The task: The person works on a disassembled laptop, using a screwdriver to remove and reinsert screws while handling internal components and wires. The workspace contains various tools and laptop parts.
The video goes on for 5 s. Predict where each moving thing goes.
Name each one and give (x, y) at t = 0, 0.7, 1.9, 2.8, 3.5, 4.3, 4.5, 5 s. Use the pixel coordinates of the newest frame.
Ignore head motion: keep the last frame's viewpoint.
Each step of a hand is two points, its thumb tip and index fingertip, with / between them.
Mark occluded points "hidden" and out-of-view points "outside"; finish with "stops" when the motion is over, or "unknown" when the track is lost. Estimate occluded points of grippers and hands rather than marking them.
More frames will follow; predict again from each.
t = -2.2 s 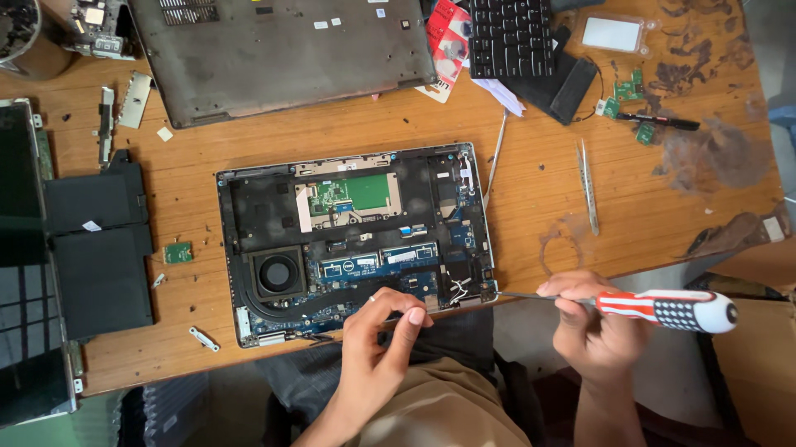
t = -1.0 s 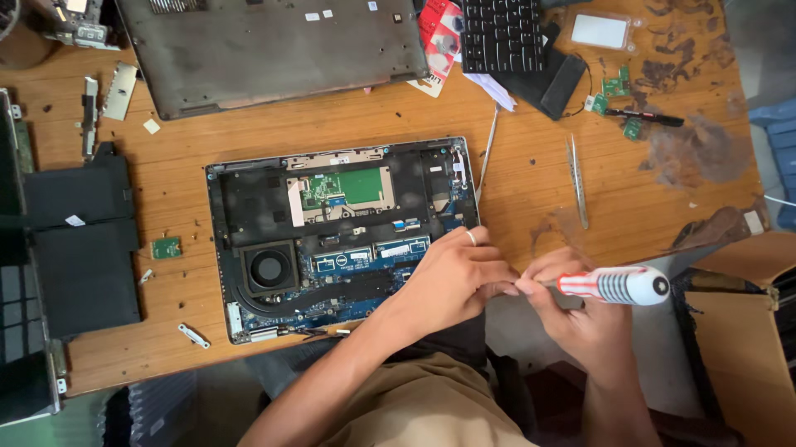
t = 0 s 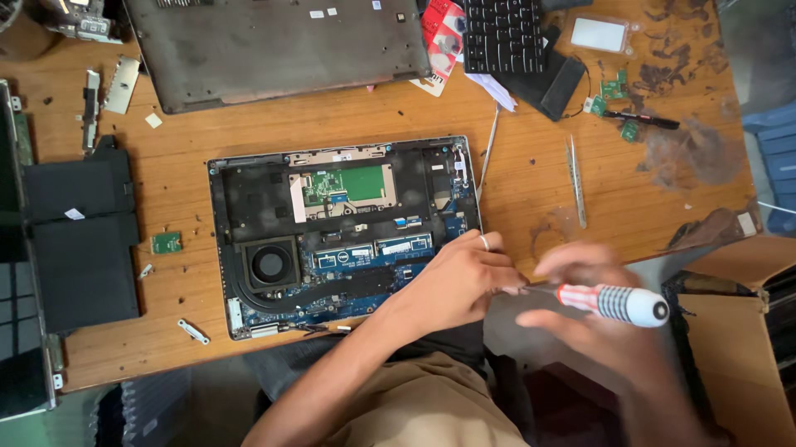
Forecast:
screwdriver with stars-and-stripes handle: (581, 297) (576, 305) (581, 302) (622, 232) (537, 218) stops
small silver metal bracket: (193, 332) (193, 332) (193, 332) (193, 332) (193, 332) (195, 319) (187, 305) (188, 298)
left hand: (499, 296)/(523, 292) (403, 367)/(423, 355) (399, 366)/(411, 351) (299, 350)/(285, 345) (289, 335)/(285, 331) (197, 334)/(190, 328) (189, 318)/(179, 316) (184, 321)/(179, 315)
right hand: (526, 308)/(560, 270) (596, 333)/(618, 292) (602, 330)/(611, 300) (589, 273)/(599, 258) (511, 268)/(531, 236) (519, 262)/(538, 239) stops

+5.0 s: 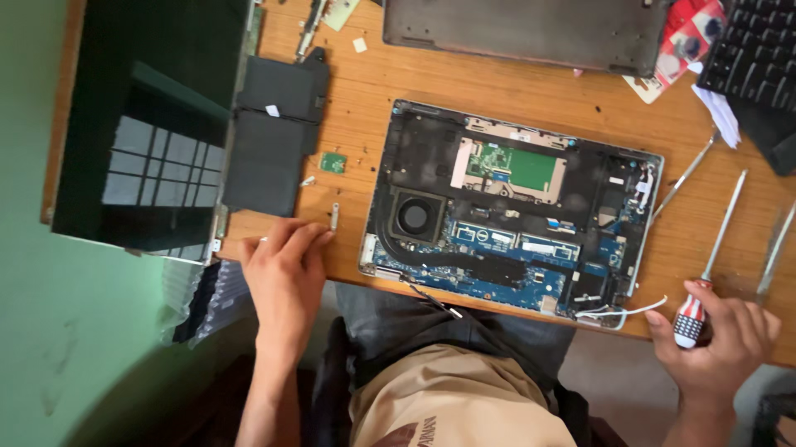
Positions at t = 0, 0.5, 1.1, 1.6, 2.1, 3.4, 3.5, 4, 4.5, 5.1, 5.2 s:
small silver metal bracket: (335, 216) (340, 215) (379, 249) (414, 279) hidden hidden hidden hidden hidden hidden hidden
thin black display cable: (433, 299) (433, 299) (433, 299) (453, 293) (459, 291) (468, 286) stops
left hand: (325, 235)/(323, 228) (335, 225)/(331, 220) (344, 230)/(341, 214) (422, 307)/(429, 281) (456, 300)/(450, 285) (460, 285)/(461, 278) (461, 284)/(464, 276) (456, 299)/(468, 279) stops
right hand: (651, 313)/(692, 302) (650, 313)/(692, 300) (641, 338)/(696, 332) (473, 300)/(477, 295) (474, 296)/(478, 281) (479, 293)/(485, 283) (479, 293)/(485, 283) (482, 291)/(487, 282) (481, 289)/(490, 279) (478, 289)/(491, 291) (479, 290)/(490, 290)

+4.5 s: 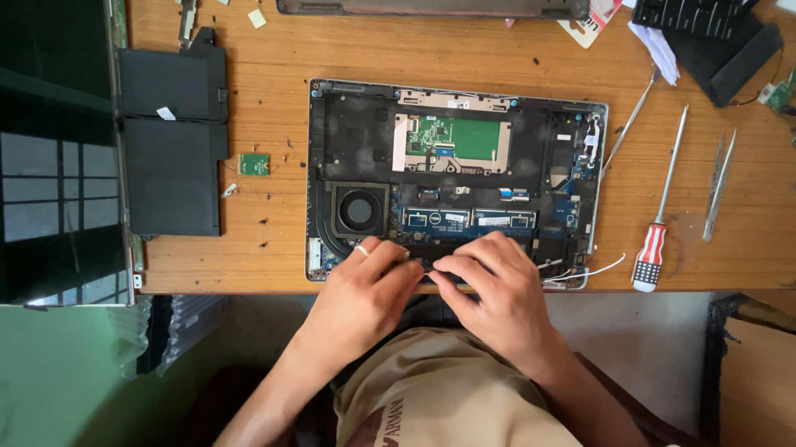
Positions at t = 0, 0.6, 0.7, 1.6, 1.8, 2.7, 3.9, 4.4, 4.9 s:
left hand: (413, 284)/(419, 266) (415, 285)/(418, 269) (415, 286)/(419, 271) (416, 279)/(417, 266) (403, 269)/(406, 258) (401, 270)/(404, 255) (407, 297)/(402, 276) (402, 306)/(402, 291) (416, 297)/(418, 282)
right hand: (435, 275)/(443, 264) (432, 275)/(446, 276) (433, 276)/(445, 275) (437, 278)/(451, 278) (446, 275)/(454, 271) (436, 284)/(439, 277) stops

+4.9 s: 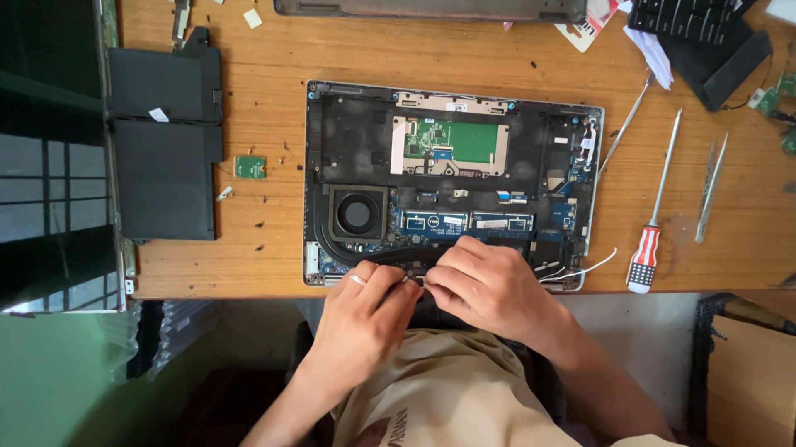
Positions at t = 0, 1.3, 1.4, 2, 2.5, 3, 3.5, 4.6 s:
small silver metal bracket: hidden hidden hidden hidden hidden (341, 254) (358, 276) hidden
thin black display cable: (417, 282) (419, 278) (421, 278) (421, 274) (422, 274) (396, 282) stops
left hand: (412, 298)/(414, 283) (411, 287)/(411, 275) (412, 285)/(413, 272) (409, 291)/(415, 271) (414, 283)/(411, 266) (351, 273)/(371, 264) (381, 290)/(374, 280) (378, 294)/(382, 272)
right hand: (433, 285)/(435, 279) (430, 286)/(436, 277) (429, 285)/(435, 277) (433, 281)/(434, 271) (438, 273)/(439, 266) (424, 279)/(428, 270) (414, 281)/(421, 273) (410, 291)/(404, 275)

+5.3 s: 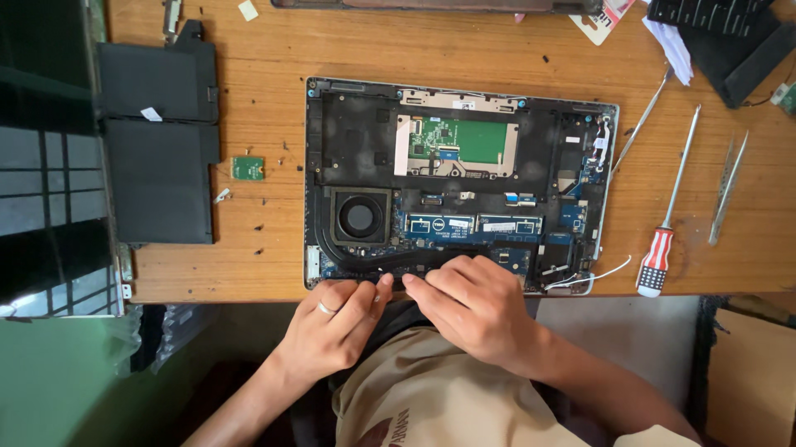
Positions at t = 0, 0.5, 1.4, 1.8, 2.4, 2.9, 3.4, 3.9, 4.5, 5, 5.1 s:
small silver metal bracket: hidden hidden hidden hidden (418, 314) (414, 317) (414, 317) (402, 315) (397, 282) stops
left hand: (377, 285)/(382, 283) (380, 291)/(387, 285) (377, 309)/(392, 274) (379, 334)/(375, 322) (391, 323)/(400, 308) (385, 321)/(393, 311) (386, 319)/(390, 311) (381, 309)/(381, 306) (385, 313)/(395, 292) (396, 313)/(397, 274) (400, 316)/(397, 275)
right hand: (418, 291)/(411, 278) (414, 292)/(411, 276) (427, 308)/(411, 276) (436, 314)/(433, 296) (442, 314)/(442, 306) (437, 321)/(438, 313) (439, 318)/(439, 311) (422, 320)/(423, 315) (420, 288)/(419, 279) stops

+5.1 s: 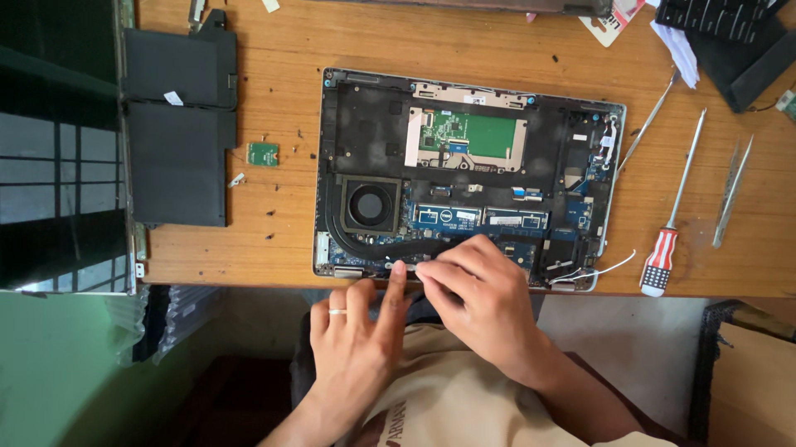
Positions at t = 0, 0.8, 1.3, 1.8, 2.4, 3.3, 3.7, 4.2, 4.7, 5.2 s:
small silver metal bracket: (402, 267) (401, 270) (395, 275) (399, 275) (400, 277) (388, 294) stops
open laptop chassis with motherboard: (468, 181) (468, 181) (468, 181) (468, 181) (468, 181) (468, 181) (454, 190) (500, 179) (506, 173) (508, 177)
left hand: (401, 305)/(399, 263) (400, 299)/(398, 258) (396, 273)/(393, 263) (395, 274)/(396, 264) (393, 277)/(392, 267) (206, 155)/(204, 150) (309, 257)/(289, 240) (348, 271)/(339, 239) (175, 247)/(152, 245) (208, 227)/(163, 219)
right hand: (424, 272)/(423, 265) (423, 289)/(419, 267) (424, 294)/(415, 269) (419, 290)/(419, 266) (423, 291)/(421, 265) (474, 309)/(473, 302) (550, 277)/(554, 267) (616, 253)/(639, 227) (615, 254)/(630, 235) (617, 258)/(630, 239)

